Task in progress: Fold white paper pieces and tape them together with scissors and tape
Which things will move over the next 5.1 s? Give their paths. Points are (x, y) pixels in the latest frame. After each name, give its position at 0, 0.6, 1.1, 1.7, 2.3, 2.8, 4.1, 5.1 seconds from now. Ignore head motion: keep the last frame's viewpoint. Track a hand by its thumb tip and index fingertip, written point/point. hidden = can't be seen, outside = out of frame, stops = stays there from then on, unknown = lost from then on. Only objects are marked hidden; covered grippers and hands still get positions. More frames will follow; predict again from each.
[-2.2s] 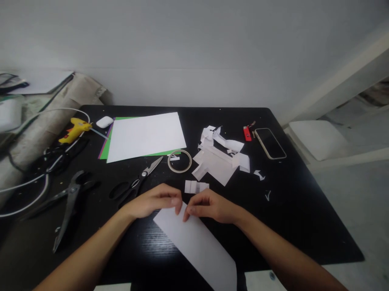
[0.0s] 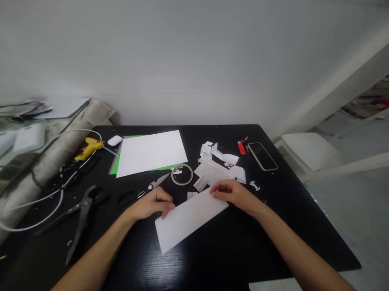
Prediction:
creased white paper piece: (190, 218) (168, 225) (168, 213) (178, 221) (182, 225) (189, 239) (191, 245) (189, 247)
small folded white paper piece: (193, 196) (200, 197) (200, 189) (206, 175) stops
left hand: (176, 207)/(164, 219) (180, 203)/(185, 200) (169, 190)/(182, 186) (174, 183)/(188, 182) (178, 191)/(177, 186) (184, 203)/(183, 202) (185, 197)/(184, 204) (181, 193)/(179, 203)
right hand: (210, 194)/(211, 196) (193, 201)/(195, 192) (201, 197)/(199, 188) (190, 199)/(191, 187) (196, 190)/(198, 190) (188, 197)/(189, 198) (187, 197)/(187, 201) (188, 193)/(187, 196)

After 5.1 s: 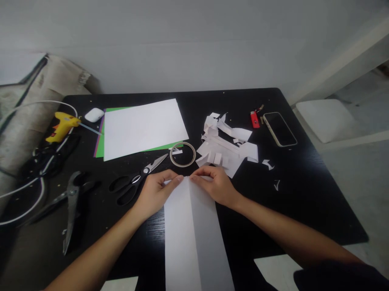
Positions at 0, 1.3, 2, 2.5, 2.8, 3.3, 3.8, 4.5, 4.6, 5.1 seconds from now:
creased white paper piece: (194, 234) (185, 212) (182, 218) (186, 206) (185, 203) (186, 200) (185, 200) (184, 197) (185, 197) (183, 187)
left hand: (183, 177)/(181, 186) (170, 166)/(168, 182) (166, 167)/(166, 180) (165, 162)/(163, 176) (168, 162)/(168, 172) (170, 166)/(161, 185) (168, 166)/(166, 183) (166, 165)/(168, 177) (168, 165)/(168, 179) (166, 167)/(160, 185)
right hand: (190, 176)/(190, 179) (199, 166)/(207, 181) (201, 164)/(208, 179) (194, 174)/(193, 177) (195, 172)/(196, 181) (203, 167)/(210, 183) (203, 167)/(209, 184) (204, 166)/(212, 182) (205, 165)/(212, 181) (198, 172)/(206, 186)

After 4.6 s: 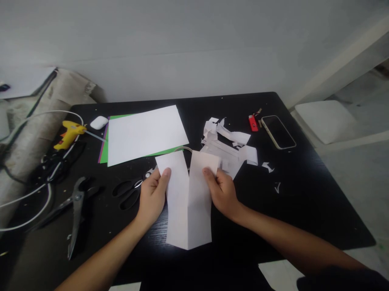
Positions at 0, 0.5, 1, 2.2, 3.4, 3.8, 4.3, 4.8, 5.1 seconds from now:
creased white paper piece: (187, 200) (185, 191) (184, 196) (185, 188) (180, 184) (182, 181) (180, 175) stops
left hand: (170, 170)/(170, 184) (168, 172)/(162, 190) (166, 173)/(166, 187) (171, 172)/(171, 187) (165, 167)/(169, 173) (168, 169)/(170, 178) (164, 170)/(167, 180) (164, 168)/(159, 181) (166, 170)/(163, 182)
right hand: (205, 169)/(213, 185) (198, 176)/(206, 189) (200, 173)/(202, 189) (198, 174)/(204, 189) (193, 181)/(194, 180) (193, 179)/(195, 184) (198, 175)/(199, 185) (192, 183)/(193, 182) (192, 180)/(197, 184)

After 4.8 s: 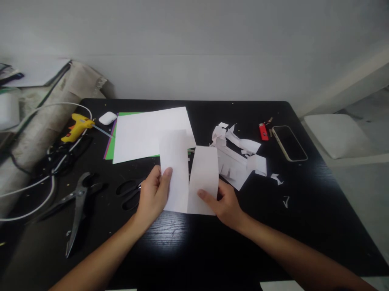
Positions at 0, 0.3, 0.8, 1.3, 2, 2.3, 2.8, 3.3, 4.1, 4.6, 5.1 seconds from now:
creased white paper piece: (184, 178) (186, 178) (184, 174) (182, 171) (169, 161) (175, 163) (189, 173) (191, 185) (178, 217) (176, 233) (199, 224)
white paper strip: hidden hidden hidden hidden (204, 175) (203, 172) (205, 165) stops
left hand: (170, 170)/(164, 183) (173, 172)/(168, 184) (168, 173)/(165, 187) (168, 173)/(165, 187) (161, 168)/(158, 183) (168, 170)/(162, 186) (178, 178)/(174, 193) (184, 186)/(172, 201) (183, 190)/(193, 185) (194, 204)/(203, 190) (200, 198)/(203, 196)
right hand: (199, 189)/(199, 187) (199, 185)/(202, 189) (200, 182)/(201, 185) (200, 182)/(201, 185) (197, 187)/(202, 177) (201, 184)/(212, 161) (211, 182)/(207, 175) (208, 181)/(208, 175) (192, 200)/(202, 191) (189, 203)/(198, 193) (191, 204)/(200, 193)

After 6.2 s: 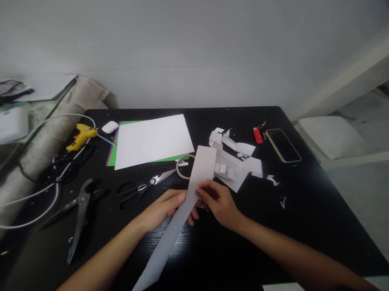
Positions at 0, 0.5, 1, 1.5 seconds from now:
left hand: (187, 193)/(201, 206) (197, 203)/(201, 206) (198, 203)/(196, 202) (186, 188)/(189, 195)
right hand: (195, 190)/(197, 195) (198, 189)/(194, 188) (189, 191)/(188, 187) (183, 186)/(183, 185)

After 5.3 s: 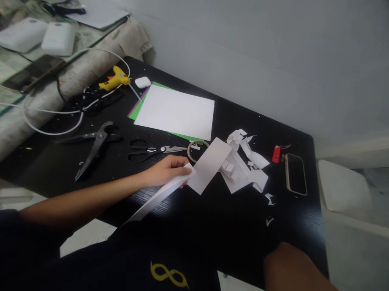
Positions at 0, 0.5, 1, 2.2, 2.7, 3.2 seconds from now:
creased white paper piece: (161, 196) (160, 196) (160, 196) (169, 195) (170, 192) (171, 191)

